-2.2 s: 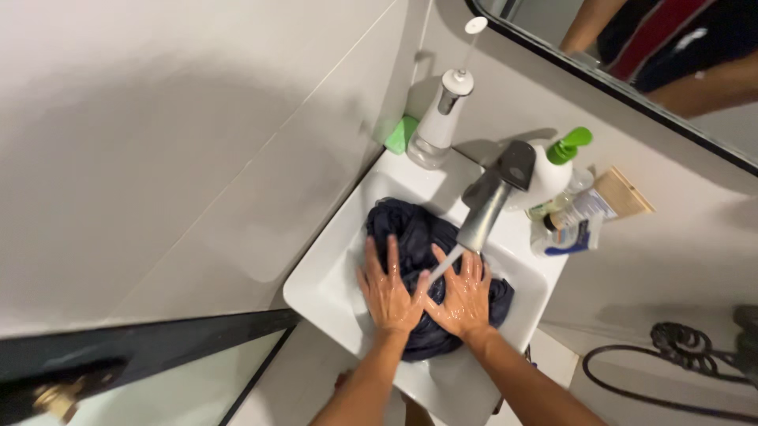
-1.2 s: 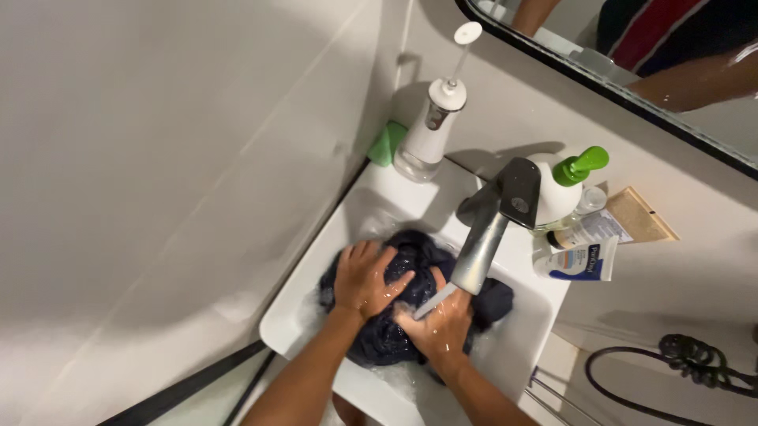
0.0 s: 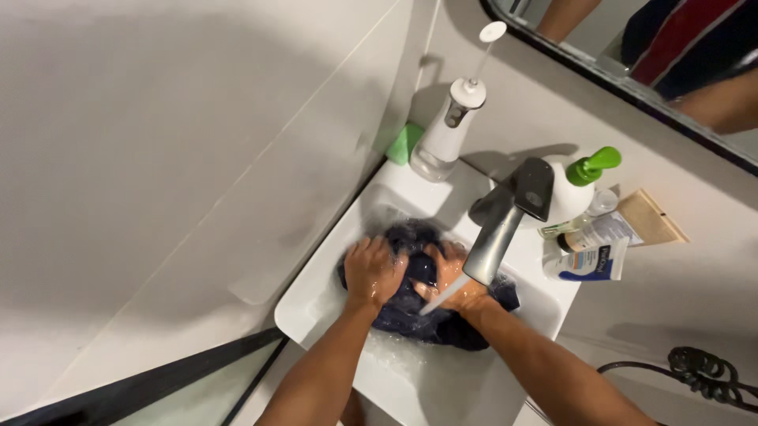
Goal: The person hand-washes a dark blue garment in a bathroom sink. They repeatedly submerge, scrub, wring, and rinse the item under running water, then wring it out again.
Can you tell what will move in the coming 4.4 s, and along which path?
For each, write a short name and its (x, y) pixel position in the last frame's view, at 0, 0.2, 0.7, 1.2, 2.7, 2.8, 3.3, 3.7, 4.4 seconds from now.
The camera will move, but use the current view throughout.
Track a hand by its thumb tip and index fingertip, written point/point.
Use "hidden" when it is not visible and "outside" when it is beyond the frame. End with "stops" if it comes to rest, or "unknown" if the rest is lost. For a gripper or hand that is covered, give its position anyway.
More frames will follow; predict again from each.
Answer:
dark blue garment: (422, 290) (419, 294) (405, 301) (420, 276) (416, 322) (422, 323) (418, 303) (417, 316) (413, 300)
left hand: (403, 254)/(385, 248) (406, 268)/(385, 250) (423, 290)/(414, 254) (417, 280)/(391, 248) (404, 292)/(419, 279) (402, 313)/(411, 283) (418, 285)/(397, 252) (429, 313)/(403, 256) (408, 317)/(414, 272)
right hand: (413, 291)/(426, 250) (437, 300)/(457, 264) (427, 307)/(449, 283) (406, 329)/(445, 291) (447, 318)/(447, 298) (452, 333)/(456, 312) (413, 293)/(446, 258) (432, 335)/(465, 279) (453, 322)/(458, 277)

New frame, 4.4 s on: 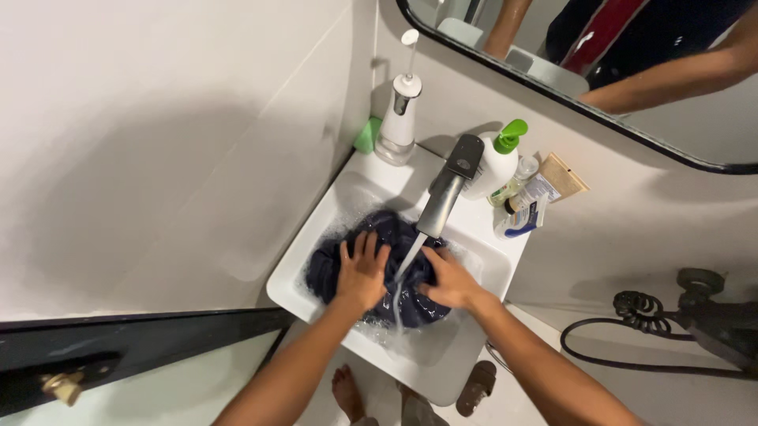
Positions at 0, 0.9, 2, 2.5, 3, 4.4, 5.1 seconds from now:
dark blue garment: (385, 270) (400, 285) (383, 267) (417, 284) (443, 299) (393, 267) (393, 267)
left hand: (383, 287)/(385, 247) (375, 321)/(352, 288) (393, 289)/(383, 286) (368, 268)/(381, 293) (320, 207)/(341, 208) (387, 321)/(366, 273) outside
right hand: (421, 285)/(423, 247) (476, 345)/(463, 344) (397, 324)/(408, 287) (487, 323)/(489, 302) (560, 407)/(578, 391) (485, 397)/(496, 366) (493, 410)/(480, 402)

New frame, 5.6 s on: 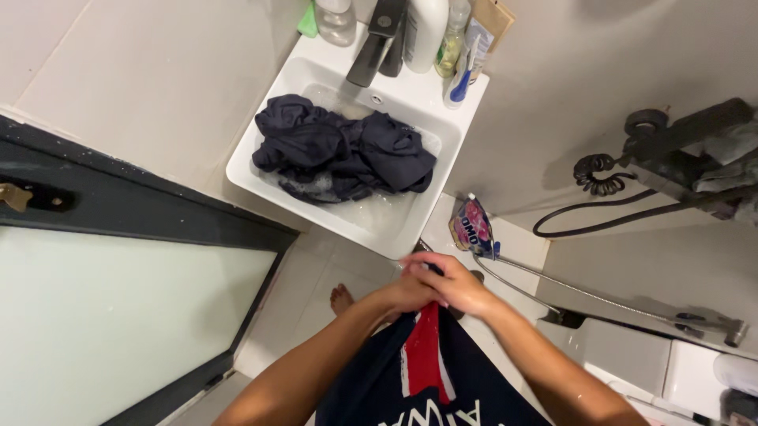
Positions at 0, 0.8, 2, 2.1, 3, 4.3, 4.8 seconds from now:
dark blue garment: (343, 150) (343, 150) (334, 159) (333, 159) (331, 152) (346, 180) (344, 135)
left hand: (440, 303)/(441, 295) (337, 189)/(343, 200) (334, 128)/(319, 108) (338, 118)/(321, 108) (330, 138)/(311, 87) (291, 138)/(299, 117) (307, 119)/(282, 97)
right hand: (421, 265)/(412, 258) (481, 204)/(481, 223) (329, 133)/(348, 109) (336, 127)/(354, 113) (327, 150)/(342, 99) (319, 145)/(320, 116) (325, 140)/(327, 122)

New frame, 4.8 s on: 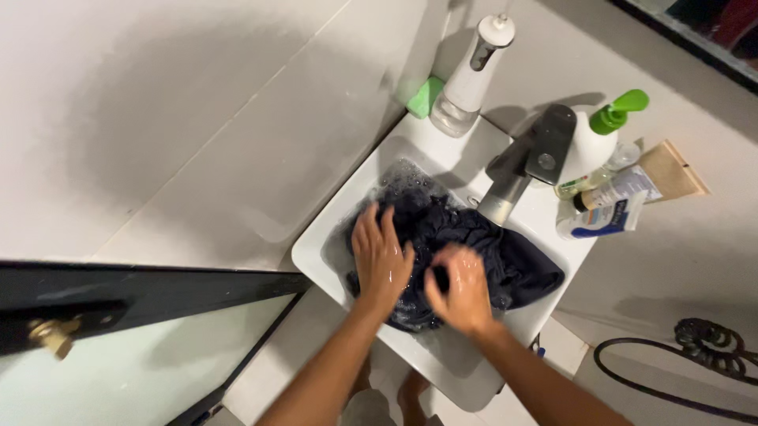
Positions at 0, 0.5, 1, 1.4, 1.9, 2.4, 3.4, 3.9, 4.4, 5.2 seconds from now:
dark blue garment: (441, 256) (438, 264) (445, 306) (409, 206) (464, 210) (434, 272) (414, 278) (414, 264) (415, 277) (414, 276)
left hand: (412, 243)/(394, 215) (418, 318)/(409, 295) (453, 274)/(424, 232) (439, 299)/(348, 221) (369, 183)/(342, 166) (371, 228)/(363, 189) (427, 253)/(412, 222) (396, 234)/(368, 200) (400, 225)/(383, 213) (393, 220)/(386, 197)
right hand: (427, 272)/(435, 255) (441, 312)/(443, 287) (499, 242)/(485, 211) (527, 57)/(485, 25) outside/(697, 95) (527, 275)/(508, 270) (428, 272)/(446, 237) (441, 275)/(457, 248) (402, 272)/(414, 219) (394, 254)/(409, 205)

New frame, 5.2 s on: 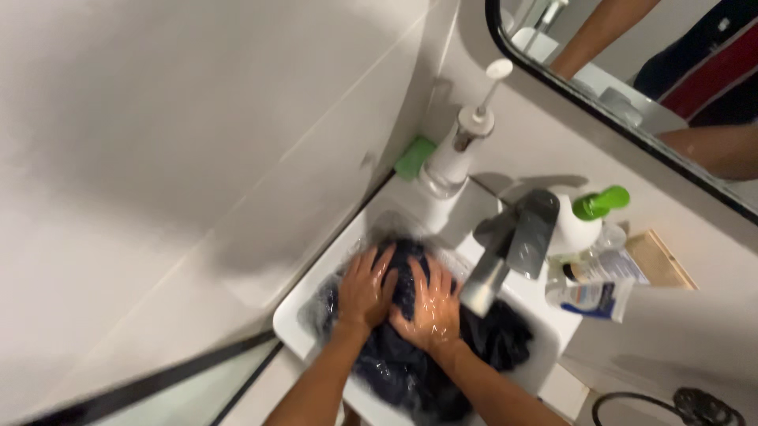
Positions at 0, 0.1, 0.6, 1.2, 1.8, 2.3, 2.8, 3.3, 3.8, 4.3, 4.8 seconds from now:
dark blue garment: (415, 335) (413, 338) (419, 342) (412, 337) (414, 329) (418, 310) (425, 315) (424, 355) (425, 311) (427, 317) (423, 334)
left hand: (396, 273)/(391, 249) (394, 273)/(387, 259) (398, 266)/(390, 258) (399, 274)/(397, 258) (394, 298)/(385, 281) (406, 283)/(403, 262) (408, 288)/(399, 280) (401, 372)/(386, 317) (423, 314)/(398, 269) (414, 288)/(397, 274) (409, 295)/(408, 267)
right hand: (395, 308)/(414, 259) (397, 309)/(410, 265) (410, 290)/(418, 264) (386, 315)/(402, 264) (405, 342)/(433, 296) (387, 348)/(407, 301) (425, 324)/(437, 293) (445, 402)/(441, 355) (399, 350)/(440, 308) (437, 328)/(447, 298) (411, 326)/(429, 282)

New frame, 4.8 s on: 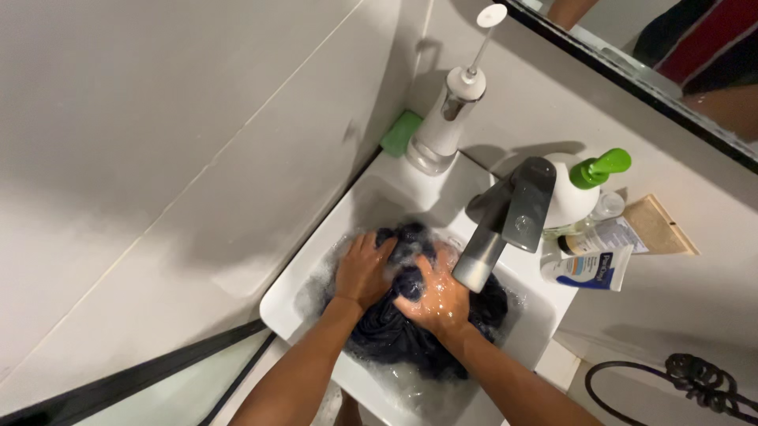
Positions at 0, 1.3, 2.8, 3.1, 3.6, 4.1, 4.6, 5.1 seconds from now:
dark blue garment: (411, 305) (399, 320) (403, 308) (406, 307) (404, 299) (357, 394) outside (442, 339)
left hand: (395, 269)/(392, 241) (381, 252)/(385, 238) (400, 273)/(374, 242) (375, 310)/(314, 287) (362, 283)/(348, 292) (311, 299)/(330, 305) (233, 319)/(299, 315) (431, 263)/(425, 267)
right hand: (398, 298)/(413, 254) (394, 282)/(407, 253) (428, 327)/(460, 317) (370, 378)/(408, 341) (411, 340)/(416, 334) (417, 385)/(376, 355) (469, 407)/(402, 357) (492, 355)/(507, 337)

